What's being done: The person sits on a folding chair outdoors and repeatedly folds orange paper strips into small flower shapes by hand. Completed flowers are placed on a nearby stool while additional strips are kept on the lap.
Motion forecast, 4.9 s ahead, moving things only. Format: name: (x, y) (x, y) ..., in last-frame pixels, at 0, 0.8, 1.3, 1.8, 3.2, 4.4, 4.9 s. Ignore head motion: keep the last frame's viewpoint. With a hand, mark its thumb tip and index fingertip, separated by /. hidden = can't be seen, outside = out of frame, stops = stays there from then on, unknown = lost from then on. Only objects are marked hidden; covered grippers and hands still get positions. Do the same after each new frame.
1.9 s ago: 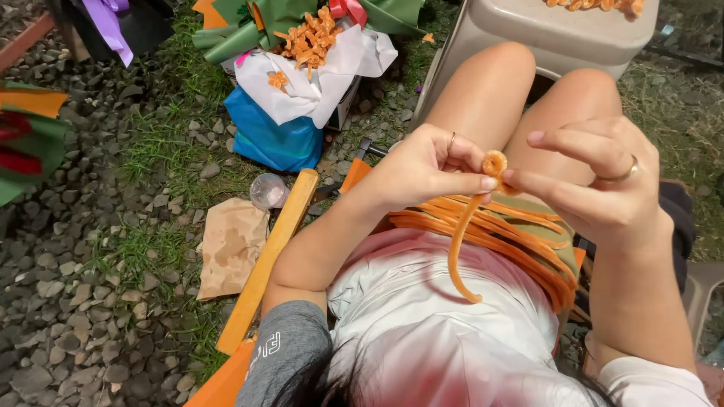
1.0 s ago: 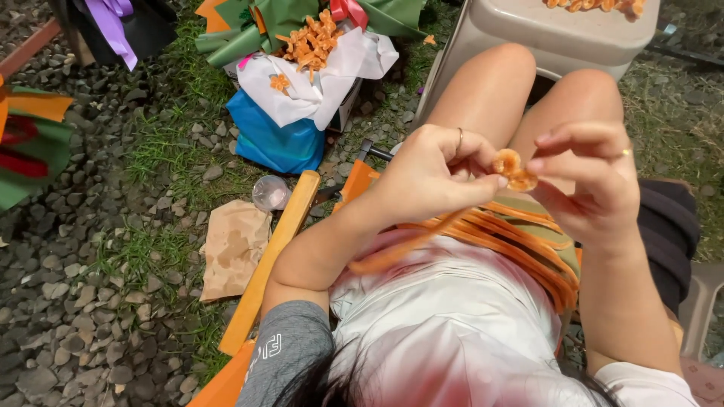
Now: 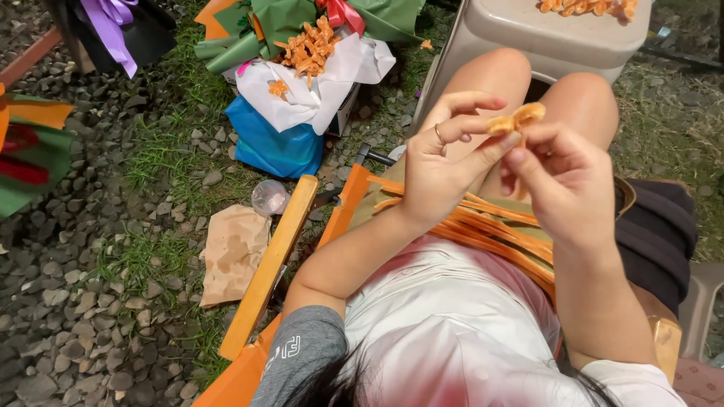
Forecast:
orange fuzzy craft strip: (517, 121) (483, 146) (494, 139) (489, 141) (485, 168) (493, 221) (497, 201)
left hand: (508, 142)/(504, 126) (475, 152)/(479, 134) (477, 152)/(484, 146) (480, 151)/(487, 142) (487, 181)/(486, 170) (493, 230)/(496, 228) (489, 204)/(488, 203)
right hand: (510, 151)/(510, 148) (494, 159)/(491, 154) (515, 127)/(516, 136) (504, 132)/(503, 123) (499, 155)/(499, 161) (509, 225)/(503, 219) (499, 203)/(499, 202)

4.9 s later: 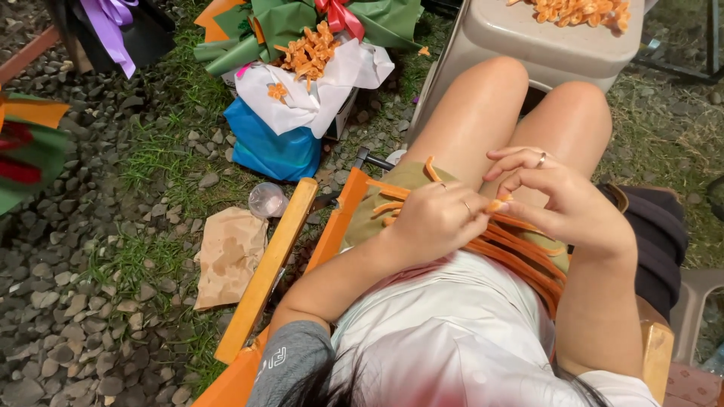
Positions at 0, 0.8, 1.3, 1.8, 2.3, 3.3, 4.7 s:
orange fuzzy craft strip: (497, 206) (522, 171) (519, 170) (511, 164) (503, 171) (502, 172) (509, 210)
left hand: (488, 208)/(488, 207) (512, 169)/(515, 162) (514, 176)/(516, 160) (511, 180)/(515, 166) (505, 173)/(502, 166) (504, 173)/(502, 160) (507, 220)/(507, 206)
right hand: (499, 207)/(499, 206) (561, 179)/(562, 174) (542, 172)/(555, 168) (522, 174)/(529, 177) (538, 171)/(528, 169) (514, 182)/(528, 157) (516, 204)/(510, 203)

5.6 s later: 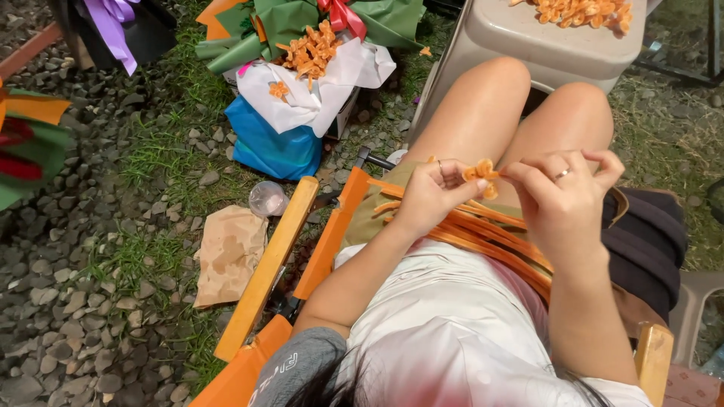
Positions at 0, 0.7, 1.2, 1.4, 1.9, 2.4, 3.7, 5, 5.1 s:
orange fuzzy craft strip: (483, 176) (503, 201) (505, 193) (501, 184) (491, 171) (482, 179) (503, 200) (505, 213) (504, 214)
left hand: (485, 186)/(482, 180) (500, 208)/(498, 192) (500, 206)/(497, 191) (494, 199)/(493, 185) (486, 184)/(483, 171) (486, 192)/(476, 161) (487, 207)/(493, 213) (496, 222)/(485, 232) (497, 223)/(491, 231)
right hand: (518, 163)/(507, 172) (525, 172)/(519, 177) (526, 170)/(530, 170) (522, 172)/(524, 172) (493, 187)/(493, 173) (522, 205)/(499, 181) (507, 198)/(512, 196) (507, 209)/(514, 215) (512, 207)/(516, 213)

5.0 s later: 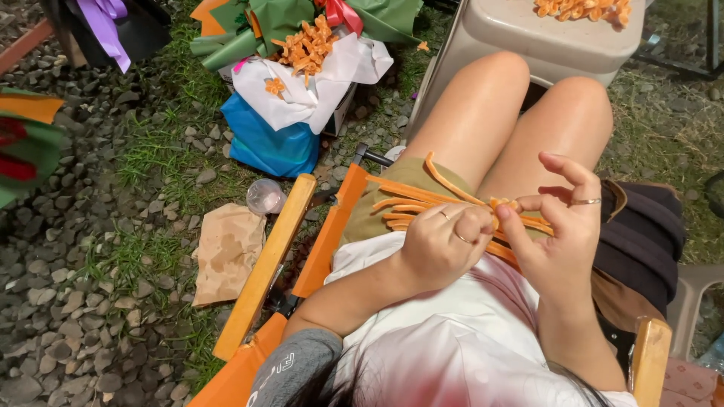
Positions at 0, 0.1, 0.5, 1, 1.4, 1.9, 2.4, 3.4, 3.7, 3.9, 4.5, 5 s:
orange fuzzy craft strip: (502, 207) (501, 208) (495, 248) (502, 217) (496, 213) (484, 201) (489, 223) (475, 244) (479, 234) (480, 243) (489, 230) (463, 226)
left hand: (493, 217)/(483, 226) (494, 217)/(489, 225) (498, 256)/(470, 222) (501, 229)/(481, 200) (496, 229)/(501, 203) (479, 207)/(484, 193) (486, 227)/(498, 221) (468, 246)/(485, 233) (475, 237)/(485, 215) (484, 250)/(496, 230) (488, 232)/(497, 210) (447, 228)/(450, 176)
right hand: (505, 203)/(512, 209) (509, 201)/(514, 207) (507, 241)/(500, 249) (553, 200)/(534, 190) (508, 215)/(515, 218) (500, 213)/(505, 192) (510, 219)/(509, 225) (476, 233)/(471, 237) (484, 252)/(491, 223) (494, 243)/(493, 234) (490, 232)/(495, 227) (481, 220)/(478, 218)

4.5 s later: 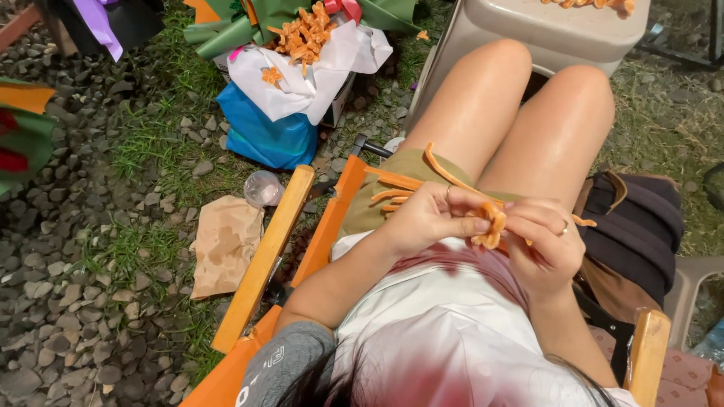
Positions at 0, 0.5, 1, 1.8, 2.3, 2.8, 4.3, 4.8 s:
orange fuzzy craft strip: (490, 224) (464, 220) hidden hidden hidden hidden hidden hidden
orange fuzzy craft strip: hidden hidden hidden hidden (480, 191) (469, 180) (505, 225) (506, 235)
left hand: (489, 226)/(499, 204) (447, 222)/(451, 169) (443, 235)/(443, 190) (439, 213)/(436, 203) (448, 197)/(451, 181) (415, 175)/(413, 172) (493, 237)/(501, 222) (491, 237)/(501, 229)
right hand: (491, 226)/(497, 221) (481, 214)/(478, 212) unknown

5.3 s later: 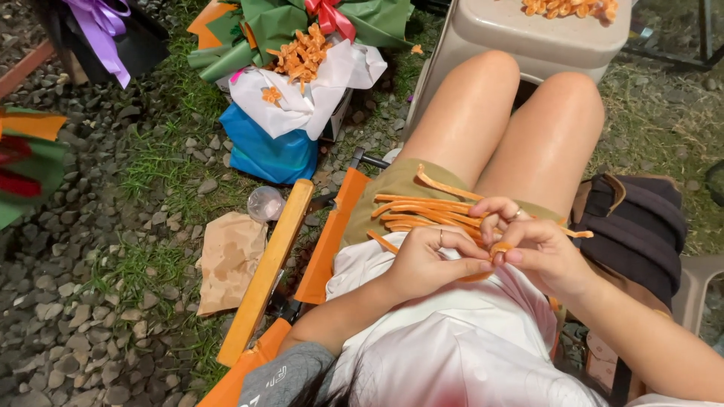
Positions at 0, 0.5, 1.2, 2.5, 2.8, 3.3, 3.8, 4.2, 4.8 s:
orange fuzzy craft strip: (496, 254) (489, 289) (489, 242) (487, 188) (479, 152) (484, 144) (472, 157) (463, 167) (509, 193)
left hand: (489, 266)/(491, 257) (490, 282)/(490, 273) (482, 242)/(475, 253) (488, 164)/(491, 152) (465, 158)/(467, 152) (465, 159)/(479, 150) (481, 169)/(483, 158) (477, 179)/(473, 171) (495, 197)/(501, 192)
right hand: (511, 255)/(499, 262) (507, 263)/(494, 273) (492, 232)/(492, 245) (508, 164)/(484, 139) (497, 154)/(487, 157) (503, 136)/(500, 132) (488, 161)/(489, 144) (468, 183)/(477, 157) (532, 180)/(531, 179)

